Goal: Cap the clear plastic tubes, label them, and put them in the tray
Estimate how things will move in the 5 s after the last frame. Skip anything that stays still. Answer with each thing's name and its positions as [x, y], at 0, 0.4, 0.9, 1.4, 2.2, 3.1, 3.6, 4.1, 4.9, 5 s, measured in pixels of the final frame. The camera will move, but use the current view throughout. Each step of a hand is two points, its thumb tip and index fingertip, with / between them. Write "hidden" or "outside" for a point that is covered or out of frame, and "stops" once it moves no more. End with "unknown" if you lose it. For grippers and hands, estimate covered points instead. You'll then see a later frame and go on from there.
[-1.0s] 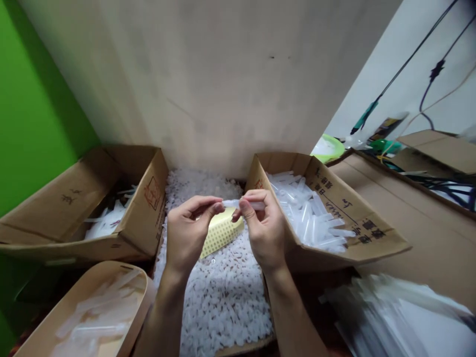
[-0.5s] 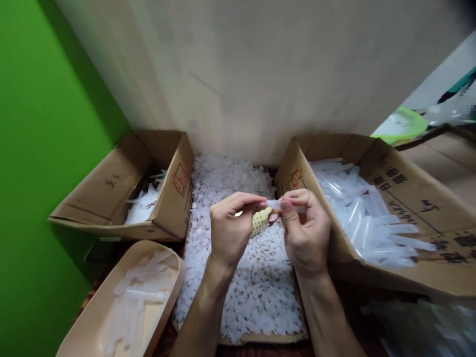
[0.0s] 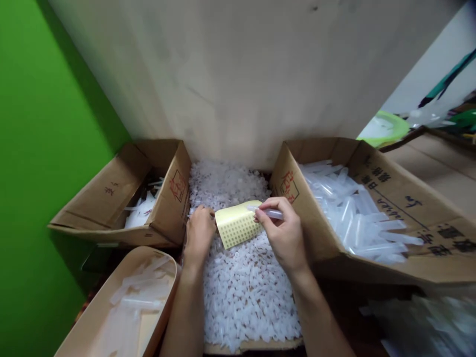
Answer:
clear plastic tube: [266, 212] [259, 211] [266, 210] [265, 215] [270, 213] [278, 207] hidden hidden [286, 222] [287, 222]
yellow sticker sheet: [238, 224] [238, 224] [238, 224] [238, 224] [238, 224] [251, 210] [242, 195] [226, 182] [256, 203] [257, 204]
small white plastic cap: hidden [213, 207] [249, 202] [253, 211] [252, 208] [255, 207] hidden hidden hidden hidden
left hand: [213, 220]/[216, 218] [216, 207]/[214, 205] [249, 197]/[240, 199] [257, 200]/[249, 185] [254, 203]/[247, 223] [254, 219]/[257, 204] [238, 209]/[235, 188] [235, 199]/[218, 170] [257, 205]/[259, 202] [258, 206]/[260, 202]
right hand: [258, 209]/[260, 211] [250, 208]/[251, 204] [256, 206]/[256, 203] [262, 205]/[261, 218] [264, 206]/[265, 215] [277, 200]/[270, 208] unknown

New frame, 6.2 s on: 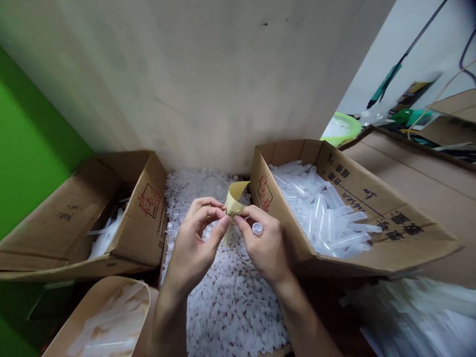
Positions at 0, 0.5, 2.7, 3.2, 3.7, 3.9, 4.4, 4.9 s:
clear plastic tube: [257, 229] [255, 230] hidden [64, 338] hidden hidden hidden hidden
yellow sticker sheet: [234, 203] [234, 204] [215, 216] [213, 213] [221, 230] [218, 272] [212, 285] [212, 285]
left hand: [227, 216]/[229, 220] [226, 214]/[227, 219] [220, 221]/[216, 201] [222, 221]/[215, 199] [223, 245]/[223, 212] [230, 281]/[234, 251] [247, 254]/[257, 256] [216, 205]/[223, 201]

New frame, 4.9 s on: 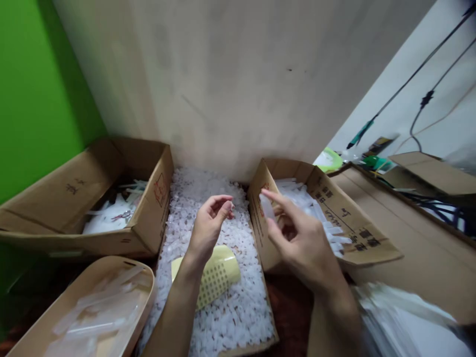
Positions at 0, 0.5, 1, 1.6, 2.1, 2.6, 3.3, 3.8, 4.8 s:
clear plastic tube: [268, 209] [245, 206] [247, 209] [247, 212] stops
small white plastic cap: [231, 205] [229, 201] [235, 206] [236, 209] [241, 210] [233, 210] hidden hidden hidden
left hand: [230, 201]/[234, 200] [230, 204]/[226, 199] [230, 210]/[236, 205] [236, 211]/[233, 204] [235, 213]/[240, 209] [222, 228]/[222, 226] [230, 208]/[222, 202] [244, 221]/[235, 202] [232, 204]/[227, 222]
right hand: [272, 218]/[263, 193] [257, 211]/[243, 203] [257, 211]/[244, 209] [258, 209]/[247, 209] [260, 210]/[250, 210] [248, 210]/[239, 208] [241, 212]/[240, 210] [253, 202]/[248, 211] [245, 209]/[244, 212]

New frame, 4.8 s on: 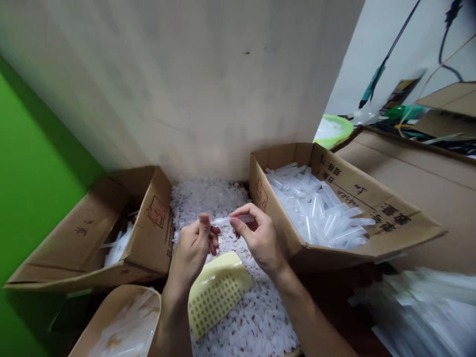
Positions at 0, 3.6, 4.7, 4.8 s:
yellow sticker sheet: [216, 293] [214, 226] [209, 225] [206, 229]
clear plastic tube: [234, 220] hidden [334, 239] [272, 220]
left hand: [215, 215]/[218, 233] [211, 222]/[210, 222] [205, 213]/[210, 209] [200, 211]/[206, 202]

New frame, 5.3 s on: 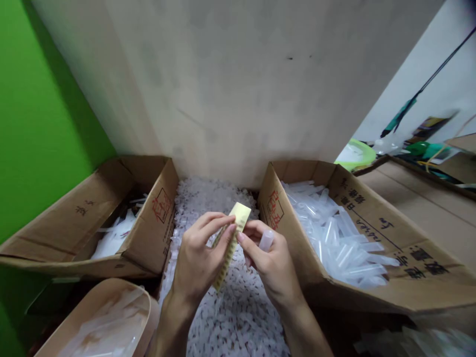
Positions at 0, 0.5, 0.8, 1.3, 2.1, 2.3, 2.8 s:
yellow sticker sheet: [232, 241] [236, 238] [241, 229] [237, 235] [242, 216] stops
clear plastic tube: [266, 240] [265, 245] [263, 245] [260, 246] [257, 244] stops
left hand: [231, 226]/[238, 220] [237, 227]/[244, 227] [231, 226]/[241, 231] [231, 226]/[237, 231] [252, 236]/[254, 247] stops
right hand: [235, 232]/[234, 232] [240, 232]/[234, 237] [240, 232]/[235, 242] [240, 234]/[231, 240] [245, 235]/[238, 235] stops

